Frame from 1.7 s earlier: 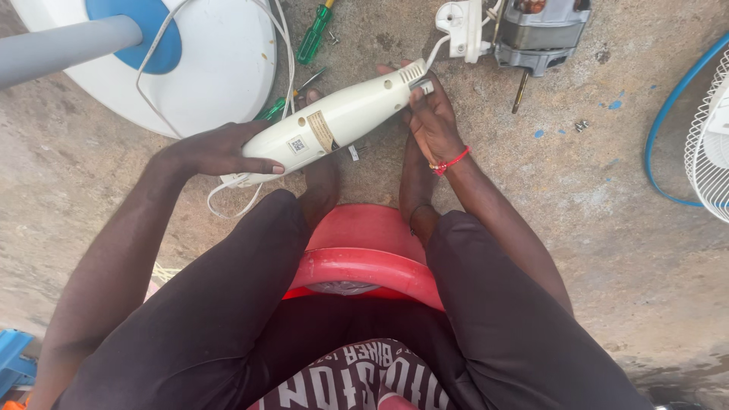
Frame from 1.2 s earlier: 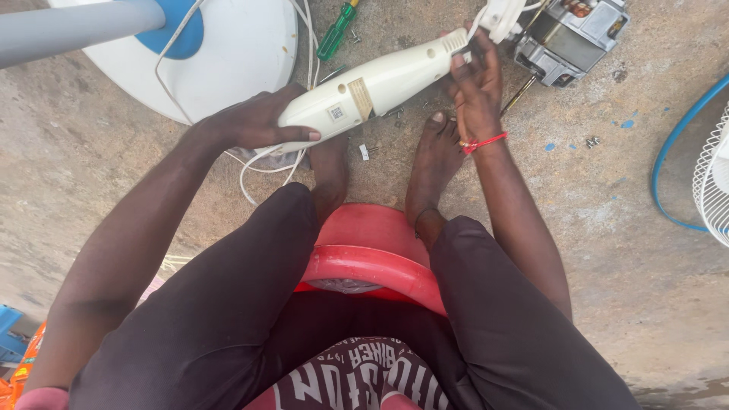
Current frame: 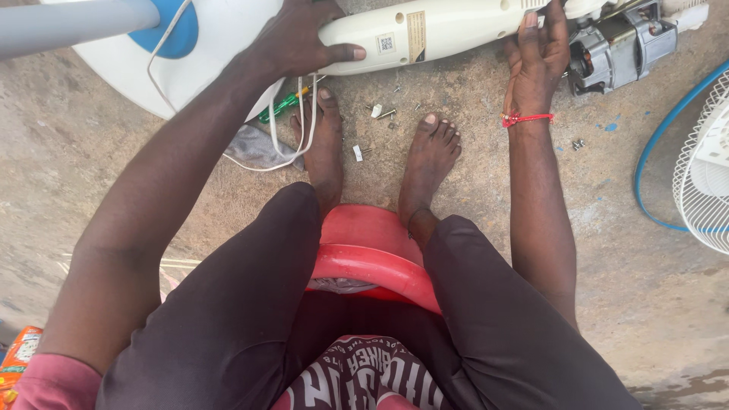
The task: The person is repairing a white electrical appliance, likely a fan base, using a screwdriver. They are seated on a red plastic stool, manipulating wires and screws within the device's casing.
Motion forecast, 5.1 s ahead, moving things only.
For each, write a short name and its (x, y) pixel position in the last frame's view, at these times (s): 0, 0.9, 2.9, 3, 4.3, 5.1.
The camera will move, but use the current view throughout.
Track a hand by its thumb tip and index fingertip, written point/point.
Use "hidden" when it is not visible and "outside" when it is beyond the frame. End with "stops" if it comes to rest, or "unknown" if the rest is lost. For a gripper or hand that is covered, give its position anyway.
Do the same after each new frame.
white fan control housing: (424, 31) (421, 41) (407, 47) (408, 48) (417, 45) (417, 45)
left hand: (361, 55)/(339, 27) (352, 84)/(364, 11) (355, 10)/(351, 10) (367, 20)/(365, 18) (381, 75)/(369, 70) (380, 76)/(368, 70)
right hand: (528, 24)/outside (527, 30)/(544, 7) (425, 79)/(420, 21) (425, 81)/(420, 23) (421, 112)/(416, 103) (409, 100)/(412, 90)

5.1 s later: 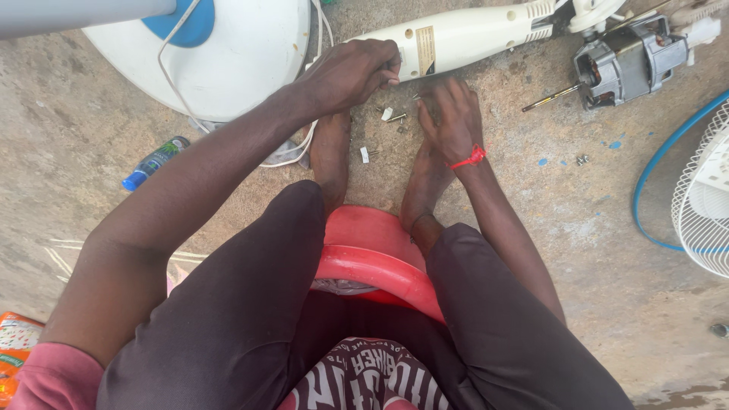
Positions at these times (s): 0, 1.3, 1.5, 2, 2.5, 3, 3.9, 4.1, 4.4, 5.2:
large green and yellow screwdriver: hidden outside (353, 0) (410, 19) (420, 58) (418, 62) (436, 59) (469, 25) (607, 14) (539, 137)
small metal screw: (417, 98) (507, 27) (508, 27) (522, 28) (518, 51) (510, 53) (505, 57) (510, 59) (509, 61) (508, 68)
left hand: (397, 80)/(385, 73) (396, 86)/(396, 58) outside (381, 44)/(367, 36) (397, 78)/(376, 61) (396, 80)/(376, 63) (408, 68)/(400, 41) (441, 31)/(443, 2) (574, 32)/(577, 39) (537, 203)/(583, 216)
right hand: (422, 105)/(426, 95) (515, 31)/(512, 25) (515, 32)/(514, 27) (518, 34)/(537, 13) (516, 54)/(538, 37) (508, 58)/(525, 42) (503, 64)/(512, 53) (507, 60)/(519, 47) (517, 50)/(530, 48) (518, 70)/(520, 63)

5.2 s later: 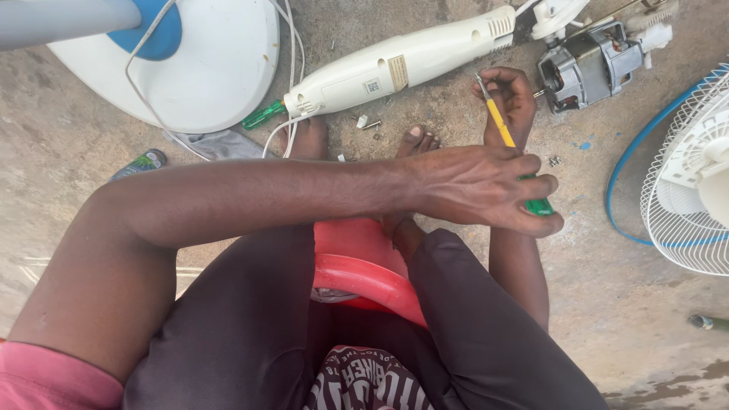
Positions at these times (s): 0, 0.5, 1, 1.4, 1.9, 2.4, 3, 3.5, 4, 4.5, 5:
white fan control housing: (400, 68) (400, 68) (400, 68) (400, 68) (400, 68) (400, 68) (387, 62) (387, 51) (385, 51) stops
large green and yellow screwdriver: (508, 141) (503, 132) (501, 128) (500, 120) (499, 94) (499, 104) (496, 82) (497, 71) (487, 77) (490, 73) (493, 72)
small metal screw: (476, 75) (475, 59) (474, 55) hidden hidden hidden hidden hidden hidden hidden hidden
left hand: (509, 203)/(551, 215) (500, 196)/(543, 207) (498, 187)/(538, 198) (499, 179)/(540, 189) (506, 136)/(567, 155) (433, 104)/(455, 12) (407, 83)/(426, 10) (403, 80)/(424, 4) (401, 78)/(419, 5) stops
right hand: (487, 75)/(488, 69) (486, 68)/(485, 60) (484, 67)/(486, 57) (487, 72)/(498, 60) (519, 121)/(574, 97) (519, 154)/(539, 133) (525, 110)/(533, 98) (534, 93)/(547, 98) (508, 103)/(524, 101) (524, 97)/(536, 96) (523, 87)/(538, 90)

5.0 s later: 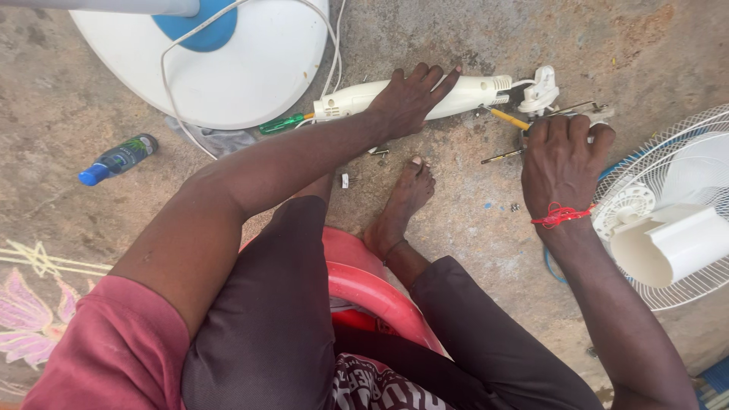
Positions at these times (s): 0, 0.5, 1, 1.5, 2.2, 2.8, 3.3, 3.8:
large green and yellow screwdriver: (524, 125) (523, 125) (522, 127) (522, 128) (517, 136) (513, 132) (516, 127) (503, 123)
right hand: (540, 140)/(549, 144) (543, 140)/(549, 142) (527, 140)/(547, 142) (523, 141)/(543, 143) (515, 154)/(546, 155) (522, 147)/(535, 140) (528, 140)/(538, 139) (520, 143)/(523, 142)

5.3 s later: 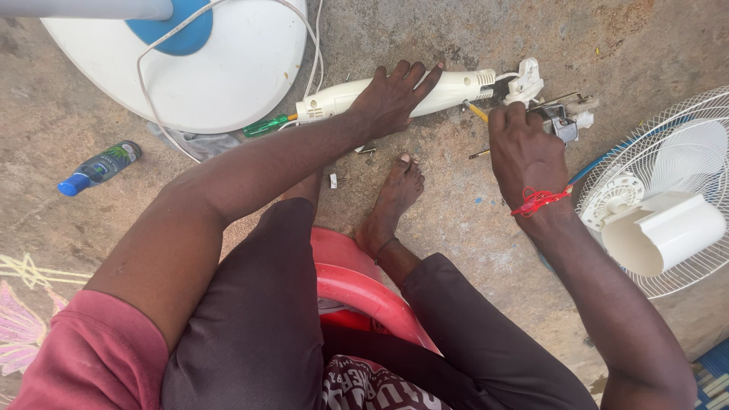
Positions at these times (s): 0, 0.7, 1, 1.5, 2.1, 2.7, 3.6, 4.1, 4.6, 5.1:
white fan control housing: (396, 96) (395, 97) (395, 95) (396, 95) (422, 96) stops
large green and yellow screwdriver: (486, 118) (487, 122) (493, 125) (518, 134) (384, 94) (355, 85) (403, 138) (402, 137) (400, 138) (414, 122)
small metal screw: hidden hidden hidden hidden hidden hidden (461, 124) (460, 122) (456, 120) (482, 86)
left hand: (408, 121)/(437, 68) (406, 118)/(436, 70) (406, 119)/(435, 70) (417, 128)/(445, 57) (410, 115)/(421, 113) (375, 111)/(375, 115) (388, 157)/(400, 134) (390, 156)/(398, 133) (389, 157)/(397, 133) (400, 145)/(400, 122)
right hand: (505, 133)/(508, 127) (488, 137)/(504, 133) (487, 139)/(508, 140) (523, 155)/(540, 153) (406, 154)/(418, 128) (379, 152)/(390, 135) (470, 126)/(462, 121) (469, 123)/(460, 120) (464, 120)/(456, 119) (465, 120)/(453, 114)

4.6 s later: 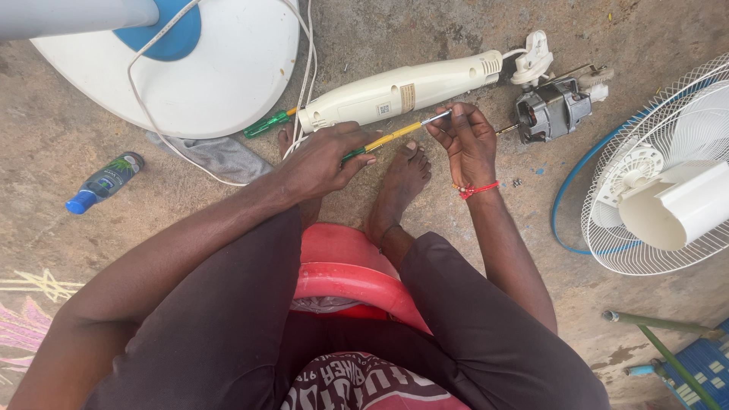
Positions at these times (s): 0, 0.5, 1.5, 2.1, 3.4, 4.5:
white fan control housing: (404, 95) (404, 95) (404, 95) (418, 74) (419, 69) (420, 68)
metal fan motor: (552, 110) (552, 110) (552, 110) (546, 119) (512, 120) (512, 120)
large green and yellow screwdriver: (384, 140) (397, 123) (438, 124) (418, 156) (361, 130) (356, 128)
small metal screw: (451, 110) (469, 75) (452, 38) (370, 90) (313, 78) (315, 77)
left hand: (373, 162)/(381, 135) (382, 150)/(382, 123) (355, 140)/(357, 80) (339, 107)/(334, 67) (347, 104)/(324, 57) (349, 101)/(323, 53)
right hand: (459, 111)/(452, 109) (457, 113)/(446, 105) (421, 194)/(411, 188) (427, 216)/(455, 208) (372, 182)/(388, 168) (366, 182)/(377, 167)

